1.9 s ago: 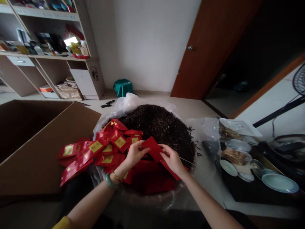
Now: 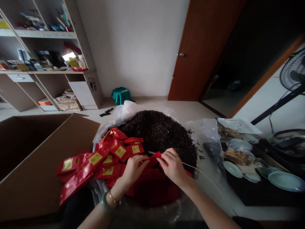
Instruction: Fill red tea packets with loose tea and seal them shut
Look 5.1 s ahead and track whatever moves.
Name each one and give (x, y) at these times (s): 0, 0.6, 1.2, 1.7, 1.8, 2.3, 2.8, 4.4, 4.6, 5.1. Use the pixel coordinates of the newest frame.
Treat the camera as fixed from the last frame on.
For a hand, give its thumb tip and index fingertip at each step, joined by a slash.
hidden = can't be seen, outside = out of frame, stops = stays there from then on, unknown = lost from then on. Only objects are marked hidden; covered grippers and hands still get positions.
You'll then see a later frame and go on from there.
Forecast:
red tea packet: (153, 163) (152, 163) (159, 150) (166, 142) (166, 143) (167, 144) (167, 145) (164, 150) (162, 151) (159, 150)
red tea packet: (133, 141) (133, 141) (133, 141) (133, 141) (133, 141) (133, 141) (133, 141) (137, 131) (138, 131) (141, 133)
bunch of filled red tea packets: (113, 154) (113, 154) (113, 154) (112, 153) (109, 151) (103, 153) (99, 155) (101, 158) stops
left hand: (148, 161)/(151, 160) (149, 160)/(151, 161) (140, 154)/(144, 149) (138, 164)/(143, 153) (133, 159)/(138, 151) (129, 159)/(131, 147) (124, 149)/(125, 146) (139, 141)/(137, 138) (141, 140)/(137, 139) (145, 145)/(139, 142)
right hand: (158, 158)/(159, 165) (155, 162)/(154, 167) (163, 152)/(157, 153) (166, 148)/(159, 145) (166, 149)/(159, 149) unknown

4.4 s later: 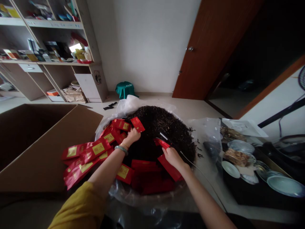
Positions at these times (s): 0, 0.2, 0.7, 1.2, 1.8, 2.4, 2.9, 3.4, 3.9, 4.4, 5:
red tea packet: (163, 144) (160, 145) (158, 145) (155, 145) (158, 146) (157, 147) (157, 145) (157, 138) (154, 137) (152, 139) (148, 146)
red tea packet: (138, 125) (139, 125) (141, 127) (141, 127) (141, 127) (130, 130) (126, 129) stops
left hand: (139, 135)/(137, 132) (141, 134)/(137, 132) (144, 139)/(139, 136) (148, 143)/(144, 137) (146, 138)/(146, 138) (130, 130)/(129, 124) (152, 129)/(150, 128) (151, 134)/(150, 136) (150, 139)/(150, 138) (152, 147)/(152, 133) (144, 151)/(146, 141)
right hand: (163, 148)/(163, 154) (160, 148)/(161, 156) (157, 148)/(160, 156) (154, 148)/(156, 153) (158, 149)/(159, 154) (158, 150)/(161, 155) (156, 148)/(158, 153) (158, 139)/(159, 145) (156, 138)/(156, 141) (149, 141)/(148, 146) (141, 146)/(141, 150)

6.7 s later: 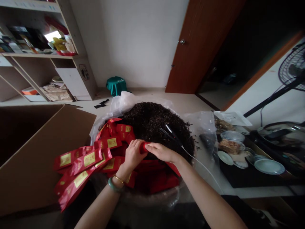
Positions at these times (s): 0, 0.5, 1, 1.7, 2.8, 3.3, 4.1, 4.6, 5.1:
red tea packet: (143, 148) (142, 147) (138, 145) (139, 144) (138, 144) (139, 146) (145, 143) (141, 144) (141, 147)
left hand: (144, 149)/(145, 143) (144, 147)/(143, 142) (143, 145)/(139, 139) (143, 146)/(138, 137) (143, 145)/(137, 137) (144, 148)/(138, 136) (150, 152)/(148, 145) (146, 147)/(139, 135) (142, 147)/(142, 139)
right hand: (144, 145)/(140, 151) (154, 135)/(151, 131) unknown

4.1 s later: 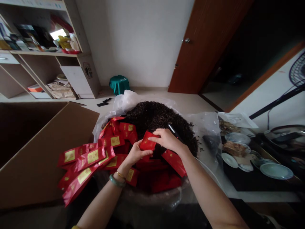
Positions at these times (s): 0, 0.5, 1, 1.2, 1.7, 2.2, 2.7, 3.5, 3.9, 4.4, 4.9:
red tea packet: (148, 142) (144, 143) (144, 146) (143, 146) (144, 146) (144, 145) (143, 144) (143, 146) (145, 144) (146, 144) (146, 146)
left hand: (153, 151)/(151, 144) (149, 146)/(142, 134) (145, 147)/(145, 139) (144, 145)/(145, 140) (149, 146)/(145, 138) (148, 145)/(144, 137) (148, 145)/(143, 137) (147, 145)/(140, 133) (150, 147)/(141, 133) (150, 146)/(147, 138) (147, 145)/(147, 141)
right hand: (148, 138)/(156, 143) (146, 137)/(148, 142) (144, 142)/(144, 142) (143, 142)/(141, 144) (156, 146)/(150, 140) (156, 143)/(155, 140) (148, 136)/(146, 133) (146, 137)/(146, 139) (148, 142)/(145, 142) (151, 142)/(151, 145) (147, 145)/(154, 145)

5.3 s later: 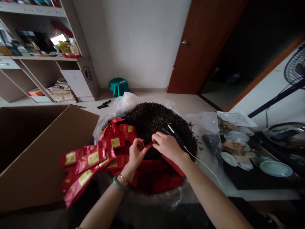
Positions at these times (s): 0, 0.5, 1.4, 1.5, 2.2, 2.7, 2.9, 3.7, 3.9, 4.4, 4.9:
red tea packet: (146, 148) (148, 147) (151, 146) (151, 146) (146, 148) (146, 152) (146, 154) (145, 152) (145, 153) (146, 156) (146, 155)
black handheld heat sealer: (174, 135) (174, 135) (174, 135) (174, 135) (174, 135) (174, 135) (174, 135) (171, 133) (170, 133) (149, 144) (149, 144)
left hand: (149, 145)/(143, 143) (149, 145)/(147, 142) (149, 144)/(149, 146) (148, 144)/(148, 146) (142, 141)/(142, 142) (146, 142)/(145, 142) (149, 144)/(147, 147) (153, 148)/(152, 146) (153, 149)/(152, 147) (153, 152)/(153, 149) (154, 152)/(152, 150)
right hand: (153, 143)/(153, 142) (154, 144)/(152, 143) (159, 142)/(158, 146) (160, 140)/(157, 144) (151, 143)/(150, 139) (149, 142)/(150, 144) (149, 142)/(149, 143) (169, 136)/(171, 128) (169, 135)/(171, 129) (152, 149)/(147, 141) (152, 149)/(146, 141)

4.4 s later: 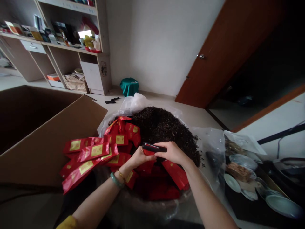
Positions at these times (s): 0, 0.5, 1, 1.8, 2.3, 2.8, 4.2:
red tea packet: (148, 159) (148, 159) (148, 159) (148, 157) (151, 158) (127, 136) (116, 145)
black handheld heat sealer: (156, 148) (156, 148) (157, 148) hidden hidden (170, 147) (170, 147)
red tea packet: (175, 174) (175, 174) (175, 174) (175, 174) (175, 174) (173, 171) (155, 157)
left hand: (157, 157)/(156, 154) (157, 157)/(156, 154) (158, 157)/(156, 154) (150, 144)/(150, 147) (146, 142)/(148, 152) (129, 137)/(133, 130) (155, 153)/(156, 155)
right hand: (155, 154)/(152, 144) (156, 153)/(151, 145) (157, 152)/(153, 146) (156, 144)/(156, 140) (155, 143)/(153, 146) (171, 172)/(171, 165) (164, 151)/(160, 142)

